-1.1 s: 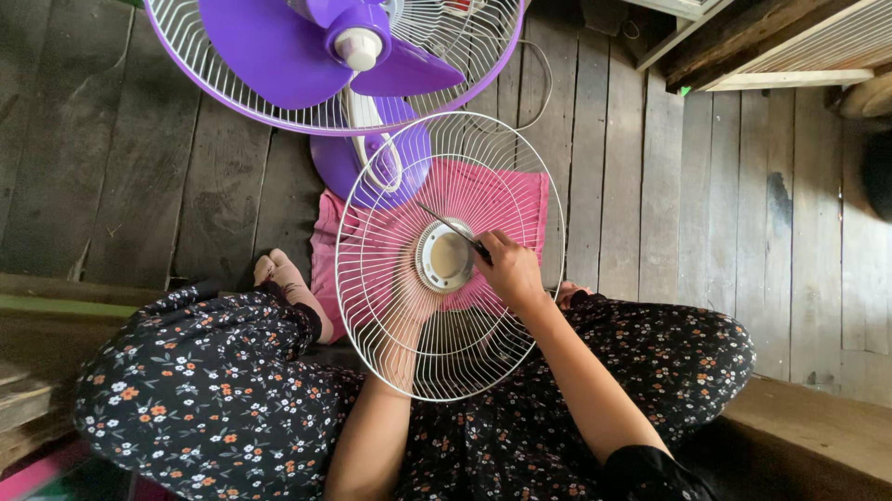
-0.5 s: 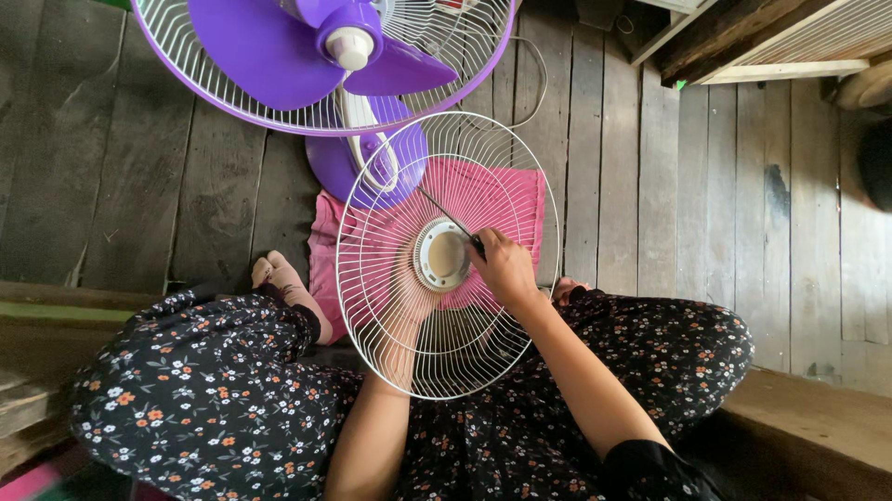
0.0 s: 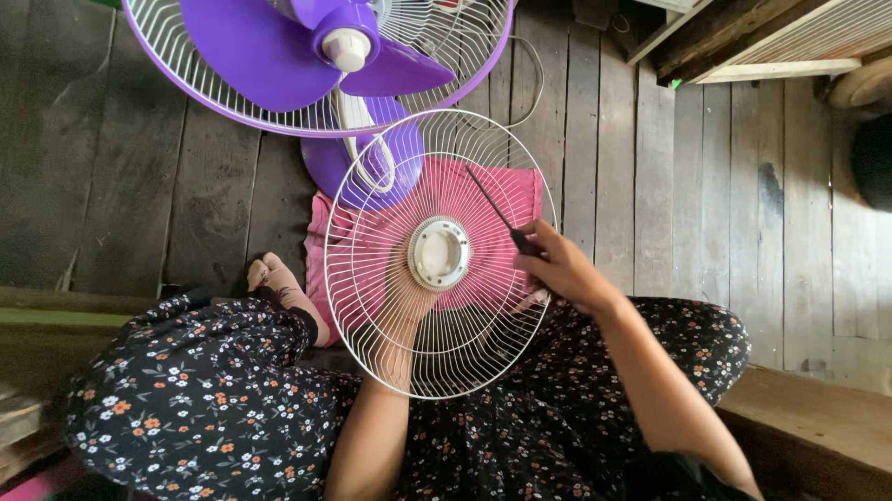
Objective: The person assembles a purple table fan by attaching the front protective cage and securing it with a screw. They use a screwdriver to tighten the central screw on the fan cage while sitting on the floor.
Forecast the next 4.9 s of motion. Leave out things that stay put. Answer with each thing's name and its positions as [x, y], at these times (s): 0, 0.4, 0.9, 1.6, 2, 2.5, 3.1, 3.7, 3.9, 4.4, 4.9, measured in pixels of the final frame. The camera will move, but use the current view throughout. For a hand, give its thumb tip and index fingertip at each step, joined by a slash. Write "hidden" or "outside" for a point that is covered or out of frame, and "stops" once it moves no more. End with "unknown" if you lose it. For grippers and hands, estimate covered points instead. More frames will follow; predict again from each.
black-handled screwdriver: [507, 225] [543, 248] [531, 248] [528, 245] [527, 251] [528, 250] [527, 252] [523, 256] [524, 258] [525, 253] [528, 262]
left hand: [413, 237]/[439, 227] [413, 235]/[438, 224] [414, 232]/[442, 224] [419, 232]/[444, 225] [423, 232]/[446, 226] [424, 233]/[448, 225] [428, 236]/[449, 228] [429, 233]/[450, 229] [426, 233]/[448, 229] [444, 246]/[453, 227] [458, 263]/[454, 228]
right hand: [516, 260]/[518, 242] [563, 266]/[570, 245] [552, 264]/[558, 245] [555, 258]/[552, 238] [555, 273]/[558, 245] [560, 269]/[566, 248] [549, 280]/[562, 254] [550, 275]/[554, 253] [547, 279]/[558, 258] [556, 273]/[551, 250] [548, 282]/[551, 264]

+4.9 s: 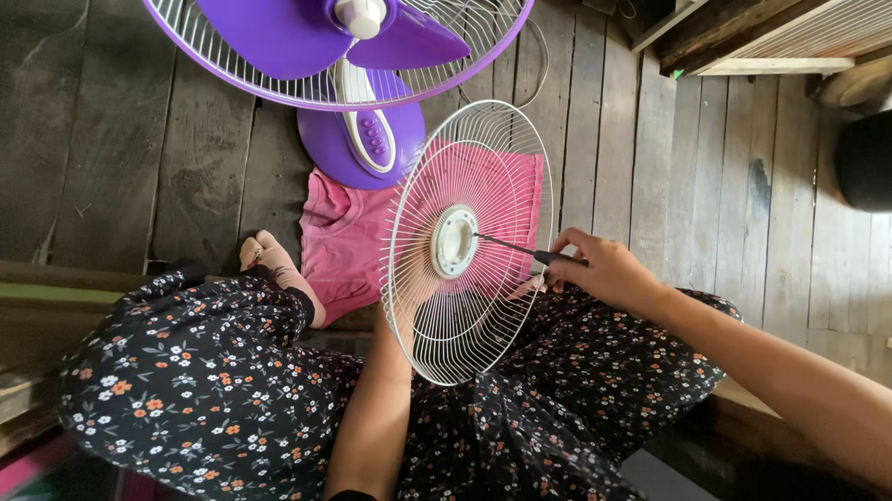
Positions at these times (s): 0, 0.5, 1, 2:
left hand: [459, 252]/[456, 216] [432, 222]/[450, 211] [440, 228]/[455, 213] [459, 238]/[464, 213]

